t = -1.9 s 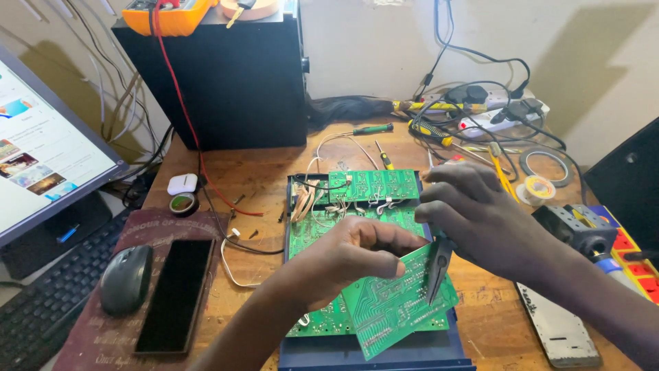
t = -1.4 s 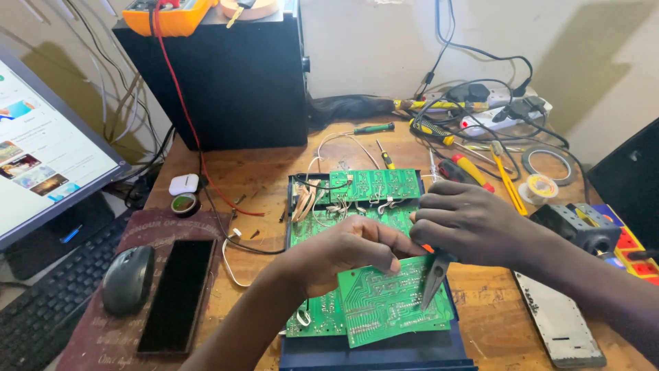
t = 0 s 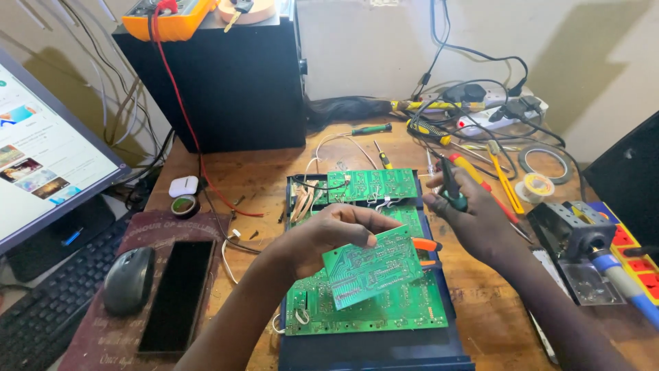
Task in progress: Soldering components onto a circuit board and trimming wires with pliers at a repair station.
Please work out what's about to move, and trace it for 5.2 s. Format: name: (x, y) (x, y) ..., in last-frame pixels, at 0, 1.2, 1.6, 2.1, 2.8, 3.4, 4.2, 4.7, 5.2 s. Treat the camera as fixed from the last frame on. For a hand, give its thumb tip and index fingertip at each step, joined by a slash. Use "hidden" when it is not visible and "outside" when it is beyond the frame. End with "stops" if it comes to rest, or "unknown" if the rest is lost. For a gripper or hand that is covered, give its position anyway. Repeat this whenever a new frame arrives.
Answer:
small green circuit board: (374, 268) (386, 266) (387, 268) (385, 269) (384, 269) (382, 284) (384, 275) (404, 267) (408, 261)
green-handled needle-nose pliers: (451, 190) (433, 222) (429, 228) (427, 233) (425, 233) (435, 258) (464, 196) (459, 224) (460, 235)
left hand: (366, 241)/(393, 227) (376, 240)/(408, 220) (376, 244)/(411, 222) (376, 244)/(410, 224) (378, 244)/(411, 226) (380, 256)/(412, 242) (376, 248)/(410, 233) (385, 249)/(420, 203) (396, 246)/(412, 215)
right hand: (423, 196)/(430, 183) (420, 207)/(426, 190) (413, 210)/(420, 194) (407, 214)/(423, 213) (406, 217)/(426, 215) (402, 244)/(427, 246) (447, 210)/(470, 186) (455, 238)/(467, 219) (450, 241)/(438, 243)

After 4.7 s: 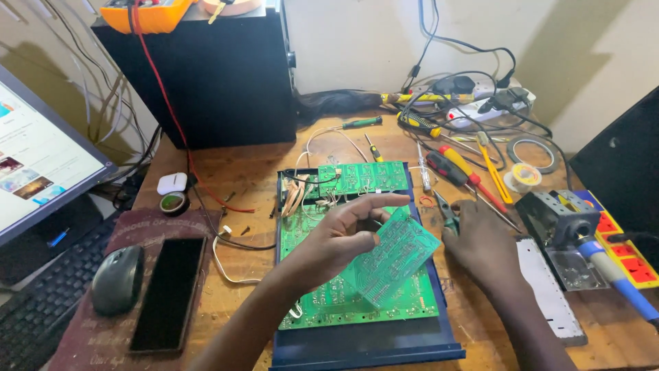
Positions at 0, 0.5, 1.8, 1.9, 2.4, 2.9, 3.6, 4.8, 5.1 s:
small green circuit board: (393, 258) (398, 252) (404, 278) (406, 280) (412, 283) (414, 285) (411, 278) (408, 230) (384, 223)
left hand: (374, 240)/(408, 194) (385, 237)/(400, 206) (399, 232)/(402, 233) (399, 232)/(403, 238) (400, 237)/(405, 237) (401, 238)/(404, 244) (403, 228)/(401, 238) (398, 230)/(398, 194) (374, 228)/(389, 181)
right hand: (444, 229)/(456, 210) (439, 231)/(427, 234) (438, 253)/(442, 254) (442, 251)/(443, 251) (447, 246)/(443, 256) (447, 249)/(445, 259) (438, 252)/(442, 253) (429, 233)/(435, 232) (383, 263)/(388, 255)

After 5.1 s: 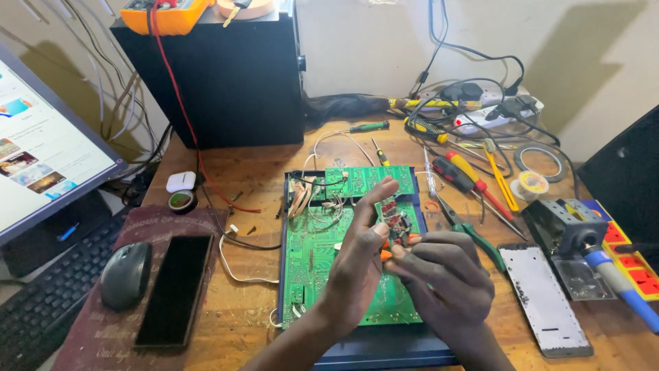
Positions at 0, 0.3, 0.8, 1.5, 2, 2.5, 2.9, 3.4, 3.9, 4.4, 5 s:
small green circuit board: (393, 224) (399, 222) (406, 240) (381, 228) (392, 224) (399, 220) (400, 220) (398, 217) (387, 235) stops
left hand: (384, 227)/(399, 183) (375, 224)/(407, 189) (365, 216)/(406, 197) (373, 225)/(407, 196) (380, 226)/(406, 190) (389, 253)/(405, 182) (407, 254)/(401, 183) (393, 246)/(403, 178) (373, 214)/(410, 192) (373, 214)/(412, 199) (373, 216)/(412, 198)
right hand: (391, 263)/(397, 255) (377, 265)/(374, 261) (439, 233)/(438, 216) (373, 244)/(392, 221) (383, 241)/(401, 223) (414, 224)/(424, 216) (415, 224)/(427, 201) (420, 218)/(427, 201) (414, 218)/(418, 203) (414, 221)/(422, 203) (423, 217)/(414, 211)

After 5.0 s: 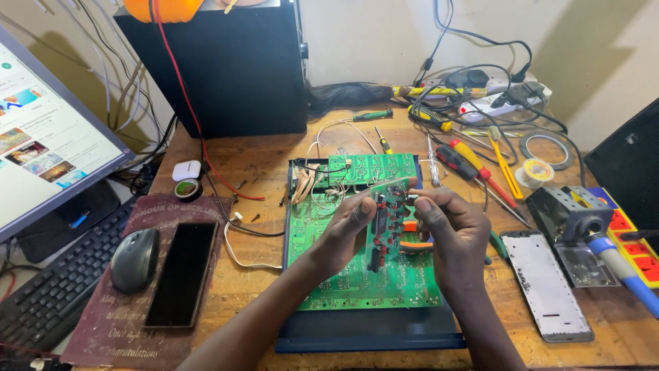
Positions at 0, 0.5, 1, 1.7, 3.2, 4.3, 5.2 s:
left hand: (373, 200)/(412, 184) (372, 199)/(411, 179) (373, 199)/(410, 178) (375, 204)/(410, 177) (381, 217)/(412, 177) (375, 214)/(414, 181) (372, 181)/(411, 194)
right hand: (423, 202)/(415, 196) (411, 202)/(410, 193) (414, 201)/(412, 192) (414, 205)/(423, 191) (412, 212)/(422, 193) (413, 209)/(414, 201) (422, 206)/(423, 186)

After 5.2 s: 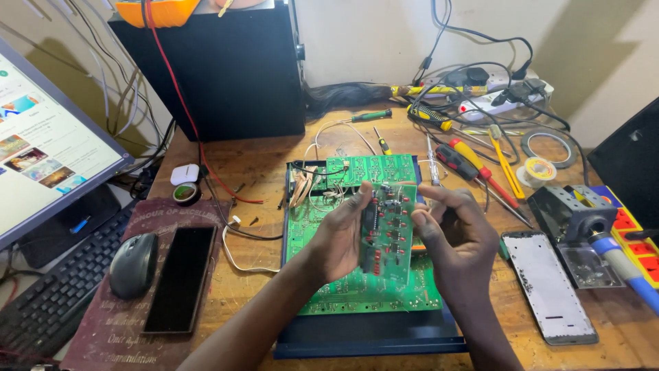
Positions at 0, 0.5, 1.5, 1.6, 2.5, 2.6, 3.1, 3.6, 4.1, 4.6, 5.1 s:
small green circuit board: (388, 232) (376, 232) (380, 235) (381, 236) (384, 237) (383, 237) (381, 234) (381, 234) (378, 237) (352, 198) (334, 238)
left hand: (367, 186)/(408, 198) (388, 199)/(389, 203) (393, 209)/(398, 209) (392, 207)/(397, 209) (393, 212)/(399, 210) (395, 211)/(400, 210) (391, 207)/(397, 209) (392, 215)/(400, 199) (376, 214)/(405, 188) (326, 163)/(362, 150) (301, 207)/(346, 199)
right hand: (418, 211)/(420, 191) (403, 212)/(412, 186) (408, 210)/(406, 187) (407, 212)/(405, 189) (408, 215)/(407, 194) (408, 214)/(408, 192) (413, 213)/(412, 184) (409, 213)/(412, 186) (412, 210)/(411, 187) (403, 212)/(402, 193) (370, 229)/(358, 225)

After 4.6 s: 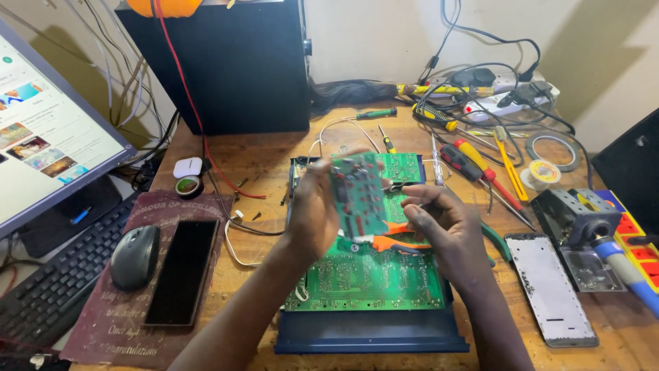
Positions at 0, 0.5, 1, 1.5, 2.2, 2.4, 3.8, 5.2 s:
small green circuit board: (358, 196) (339, 235) (337, 270) (348, 277) (328, 282) (329, 281) (333, 270) (333, 271)
left hand: (333, 160)/(369, 147) (308, 203)/(353, 196) (315, 263)/(356, 263) (327, 287)/(368, 262) (301, 331)/(320, 232) (306, 329)/(322, 233) (304, 305)/(335, 217) (292, 297)/(333, 229)
right hand: (409, 211)/(407, 192) (375, 227)/(362, 223) (363, 247)/(327, 239) (377, 277)/(351, 250) (352, 328)/(362, 256) (349, 330)/(355, 257) (384, 287)/(383, 217) (352, 295)/(352, 238)

